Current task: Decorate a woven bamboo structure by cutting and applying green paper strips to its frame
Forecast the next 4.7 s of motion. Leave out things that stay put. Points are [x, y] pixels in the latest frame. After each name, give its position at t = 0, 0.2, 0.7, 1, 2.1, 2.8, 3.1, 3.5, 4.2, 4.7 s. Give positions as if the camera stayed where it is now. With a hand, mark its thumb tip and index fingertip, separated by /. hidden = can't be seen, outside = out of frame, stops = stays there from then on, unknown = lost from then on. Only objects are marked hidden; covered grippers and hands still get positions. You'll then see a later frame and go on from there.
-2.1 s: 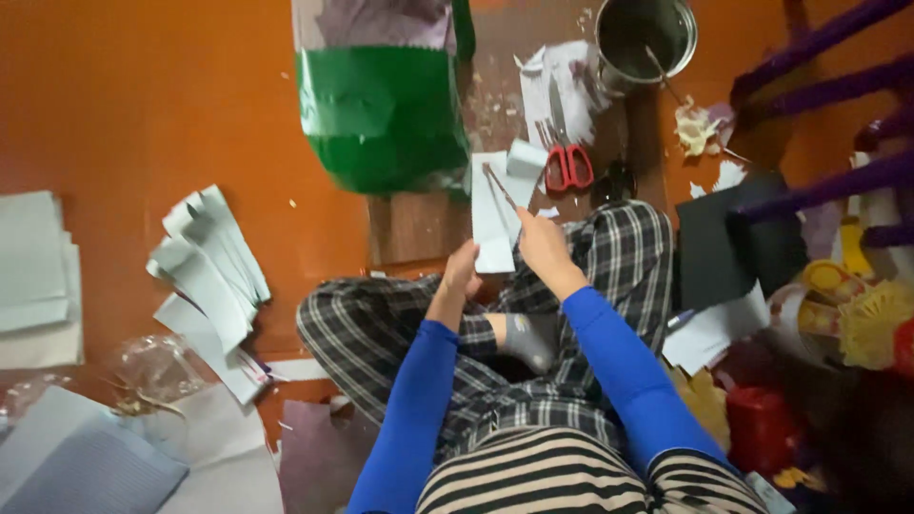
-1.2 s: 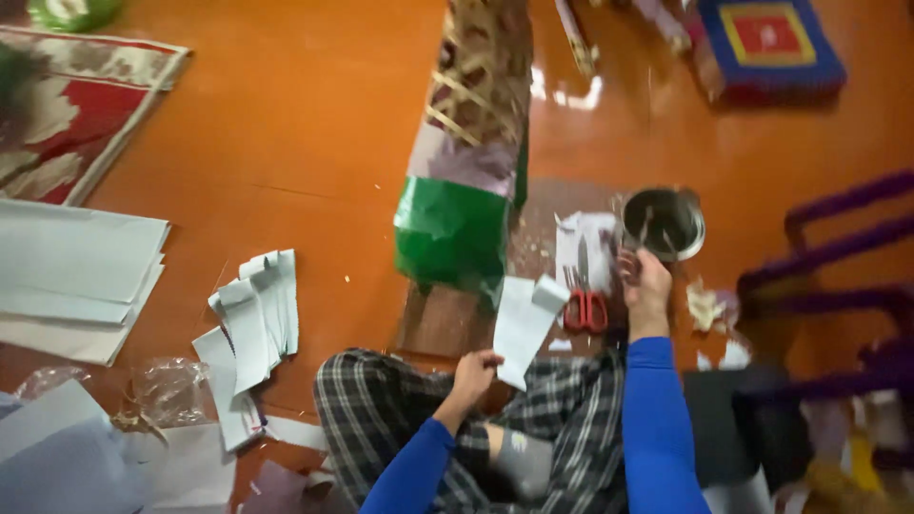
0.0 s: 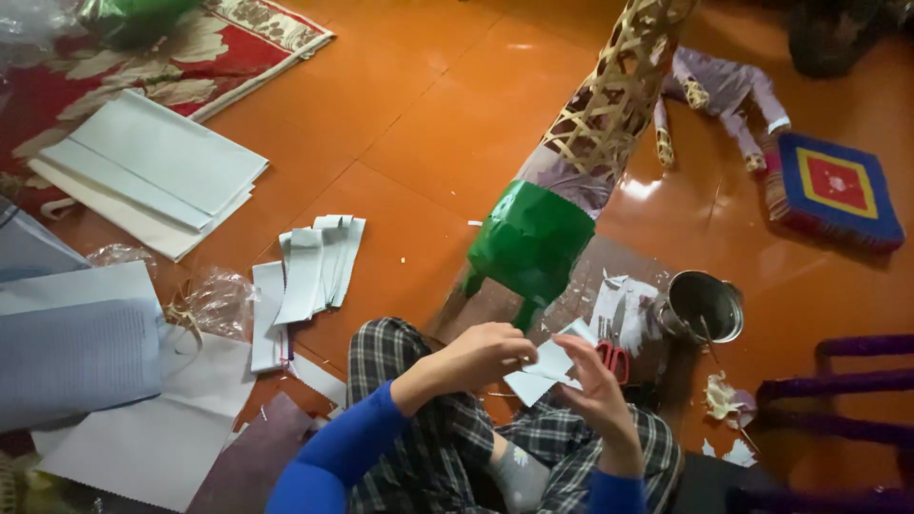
woven bamboo horse frame partly covered in green paper: [571, 178] [571, 178] [571, 178] [571, 178] [582, 163] [578, 166] [582, 174] stops
green paper strip with white back: [550, 366] [540, 372] [544, 246] [566, 189] stops
left hand: [524, 361]/[528, 363] [532, 349]/[539, 342] [481, 221]/[480, 214] [493, 158]/[490, 136] [513, 196]/[527, 178] [516, 187]/[525, 177] [518, 193]/[526, 186] [492, 196]/[485, 184] [509, 353]/[500, 352] [520, 369]/[511, 363]
right hand: [552, 385]/[554, 345] [534, 379]/[533, 357] [613, 288]/[623, 273] [641, 214]/[653, 191] [597, 236]/[608, 218] [596, 239]/[607, 220] [590, 235]/[608, 213] [598, 265]/[623, 242] [538, 368]/[545, 351] [692, 321]/[689, 326]

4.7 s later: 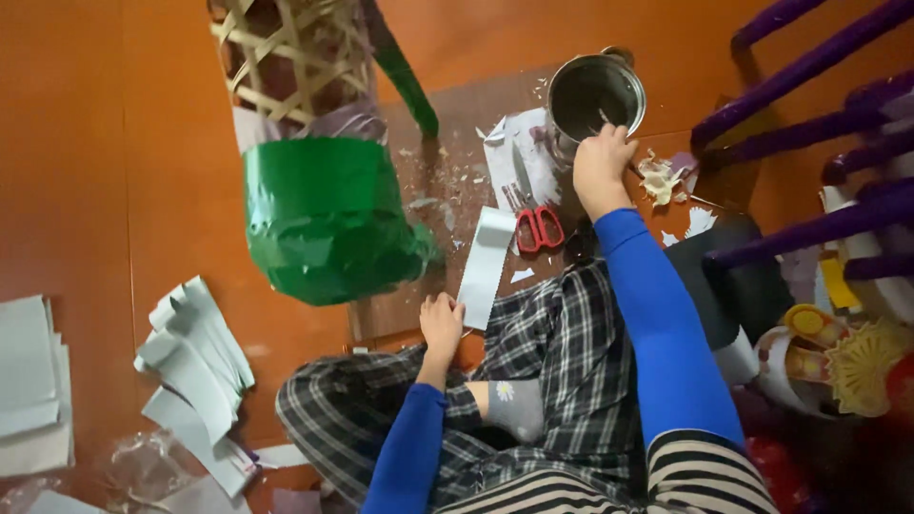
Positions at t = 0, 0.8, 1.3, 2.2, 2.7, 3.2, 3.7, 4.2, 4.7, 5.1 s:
thin wooden glue stick: [610, 126] [558, 156] [518, 215] [471, 314] [477, 327] [484, 287] [471, 215] hidden hidden hidden
green paper strip with white back: [486, 267] [479, 262] [467, 262] [459, 247] [458, 245] [458, 248] [464, 247] [479, 251] [472, 261] [449, 277]
left hand: [463, 304]/[452, 307] [450, 297]/[450, 296] [454, 297]/[451, 292] [462, 282]/[461, 285] [455, 280]/[459, 284] [455, 283]/[457, 285] [463, 304]/[451, 282] [472, 306]/[476, 292] [462, 303]/[468, 301] [398, 327]/[394, 323]
right hand: [593, 141]/[593, 148] [561, 185]/[553, 184] [528, 260]/[519, 236] [497, 352]/[486, 327] [506, 378]/[488, 346] [506, 325]/[494, 303] [492, 254]/[480, 233] [511, 221]/[513, 204] [516, 265]/[513, 224] [487, 264]/[481, 254]

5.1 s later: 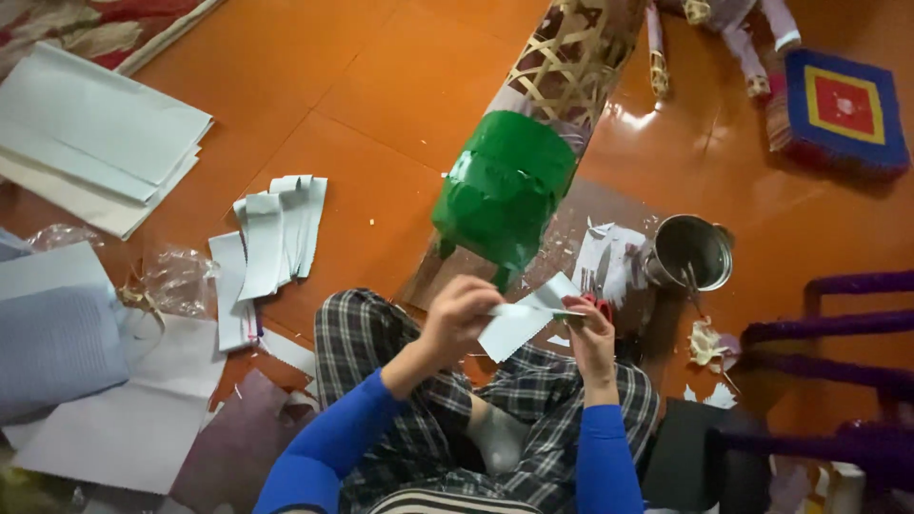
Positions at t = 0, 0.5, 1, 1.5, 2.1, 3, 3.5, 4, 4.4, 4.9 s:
woven bamboo horse frame partly covered in green paper: [537, 121] [537, 121] [537, 121] [537, 121] [537, 121] [541, 106] [530, 104] stops
green paper strip with white back: [536, 308] [546, 104] [534, 132] [534, 131] [529, 125] [526, 133] [539, 130] stops
green paper strip with white back: hidden [517, 310] [517, 310] [517, 310] [517, 310] [517, 310] [517, 310] [500, 323] [499, 326] [507, 320]
left hand: [501, 309]/[507, 301] [467, 83]/[458, 51] [475, 124]/[490, 103] [476, 109]/[491, 104] [434, 79]/[438, 73] [466, 118]/[481, 106] [444, 296]/[449, 299] [484, 313]/[479, 328] [493, 347]/[495, 349] [504, 323]/[506, 332]
right hand: [565, 320]/[567, 309] [621, 140]/[619, 155] [583, 157]/[571, 167] [583, 148]/[554, 159] [564, 149]/[601, 127] [573, 177]/[580, 150] [493, 348]/[500, 338] [496, 333]/[497, 328] [522, 355]/[519, 350] [687, 308]/[690, 313]

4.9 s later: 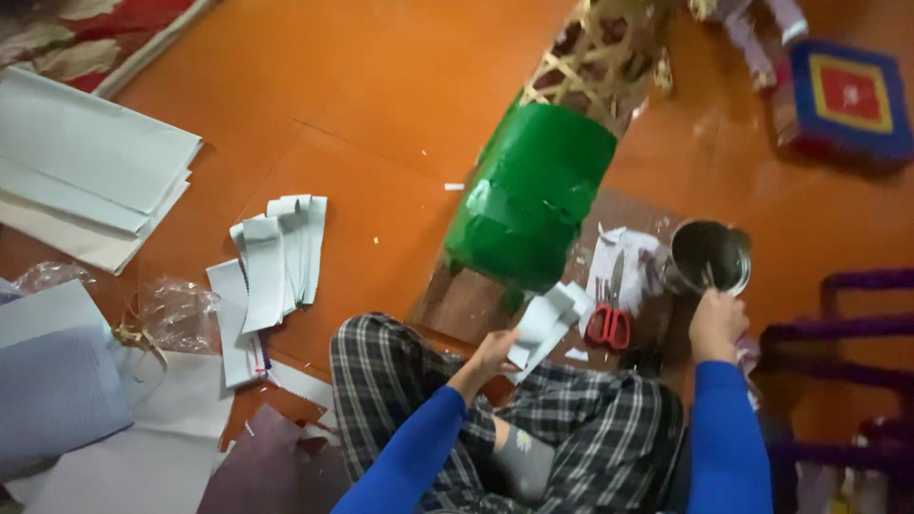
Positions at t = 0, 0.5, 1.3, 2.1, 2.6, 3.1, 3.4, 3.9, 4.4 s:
thin wooden glue stick: [710, 281] [679, 270] [563, 328] [552, 380] [537, 394] [549, 306] [571, 313] [689, 285] hidden
green paper strip with white back: [538, 328] [566, 308] [558, 315] [541, 312] [544, 315] [541, 321] [544, 323] [557, 332] [592, 331]
left hand: [525, 324]/[525, 332] [528, 331]/[525, 334] [534, 341]/[529, 341] [523, 336]/[525, 337] [523, 334]/[527, 335] [513, 346]/[508, 341] [495, 367]/[513, 355] [533, 364]/[539, 360] [569, 317]/[576, 318]
right hand: [708, 298]/[710, 303] [670, 304]/[680, 292] [576, 366]/[571, 344] [564, 436]/[557, 409] [553, 454]/[546, 419] [549, 354]/[553, 329] [567, 361]/[574, 339] [707, 306]/[692, 295] [588, 334]/[594, 320]

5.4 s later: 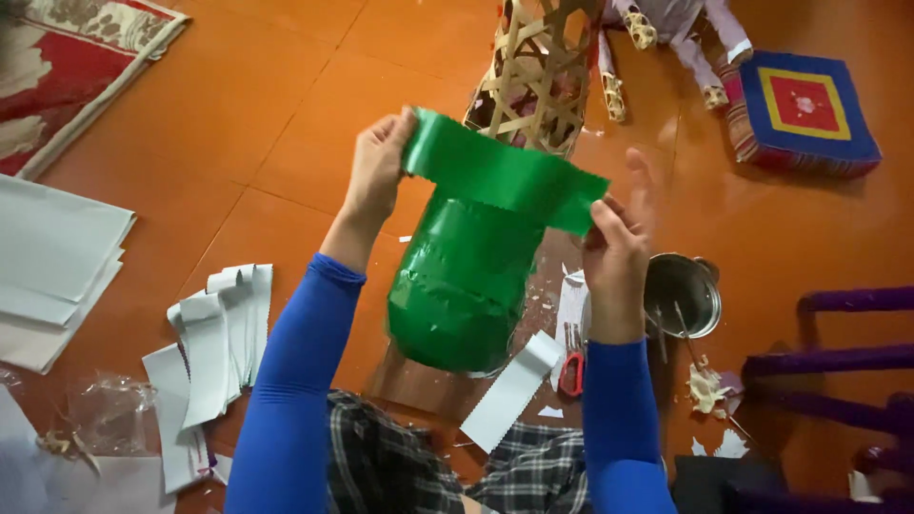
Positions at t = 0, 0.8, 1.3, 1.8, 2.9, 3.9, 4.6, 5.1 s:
woven bamboo horse frame partly covered in green paper: [493, 207] [493, 207] [495, 197] [481, 255] stops
thin wooden glue stick: hidden hidden hidden hidden hidden [640, 335] [596, 390] [531, 375]
left hand: [410, 111]/[414, 138] [428, 161]/[443, 137] [419, 178]/[462, 181] [444, 415]/[448, 404] [478, 441]/[489, 423] [490, 425]/[490, 409] [501, 406]/[499, 383] [489, 421]/[492, 399]
right hand: [597, 208]/[635, 165] [585, 216]/[593, 180] [548, 240]/[538, 220] [491, 417]/[499, 397] [571, 392]/[573, 383] [636, 371]/[641, 359] [599, 424]/[604, 410] [553, 424]/[547, 401]

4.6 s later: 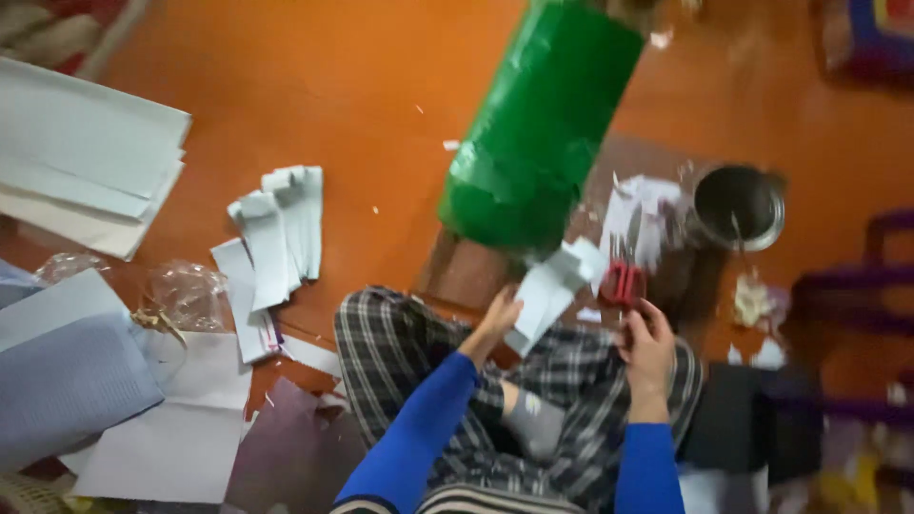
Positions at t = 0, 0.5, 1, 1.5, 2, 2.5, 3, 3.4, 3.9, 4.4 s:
woven bamboo horse frame partly covered in green paper: [550, 107] [550, 107] [550, 107] [550, 107] [550, 107] [550, 107] [550, 107] [550, 107] [585, 49] [556, 105]
thin wooden glue stick: [633, 278] [566, 266] [557, 260] [529, 340] [557, 346] [551, 257] [623, 269] hidden hidden hidden
green paper strip with white back: [541, 297] [544, 280] [537, 283] [537, 279] [536, 276] [531, 280] [543, 294] [542, 301] [503, 321] [527, 338]
left hand: [533, 296]/[531, 275] [520, 313]/[523, 294] [514, 318]/[518, 308] [520, 301]/[522, 303] [519, 301]/[523, 300] [518, 313]/[517, 306] [503, 334]/[522, 321] [519, 332]/[519, 325] [473, 313]/[476, 312] [539, 357]/[539, 352]
right hand: [633, 310]/[639, 298] [585, 311]/[581, 291] [566, 317]/[565, 289] [555, 392]/[549, 370] [572, 401]/[564, 376] [556, 300]/[554, 280] [619, 288]/[624, 275] [677, 257]/[671, 260] [513, 261]/[517, 247] [535, 299]/[540, 275]

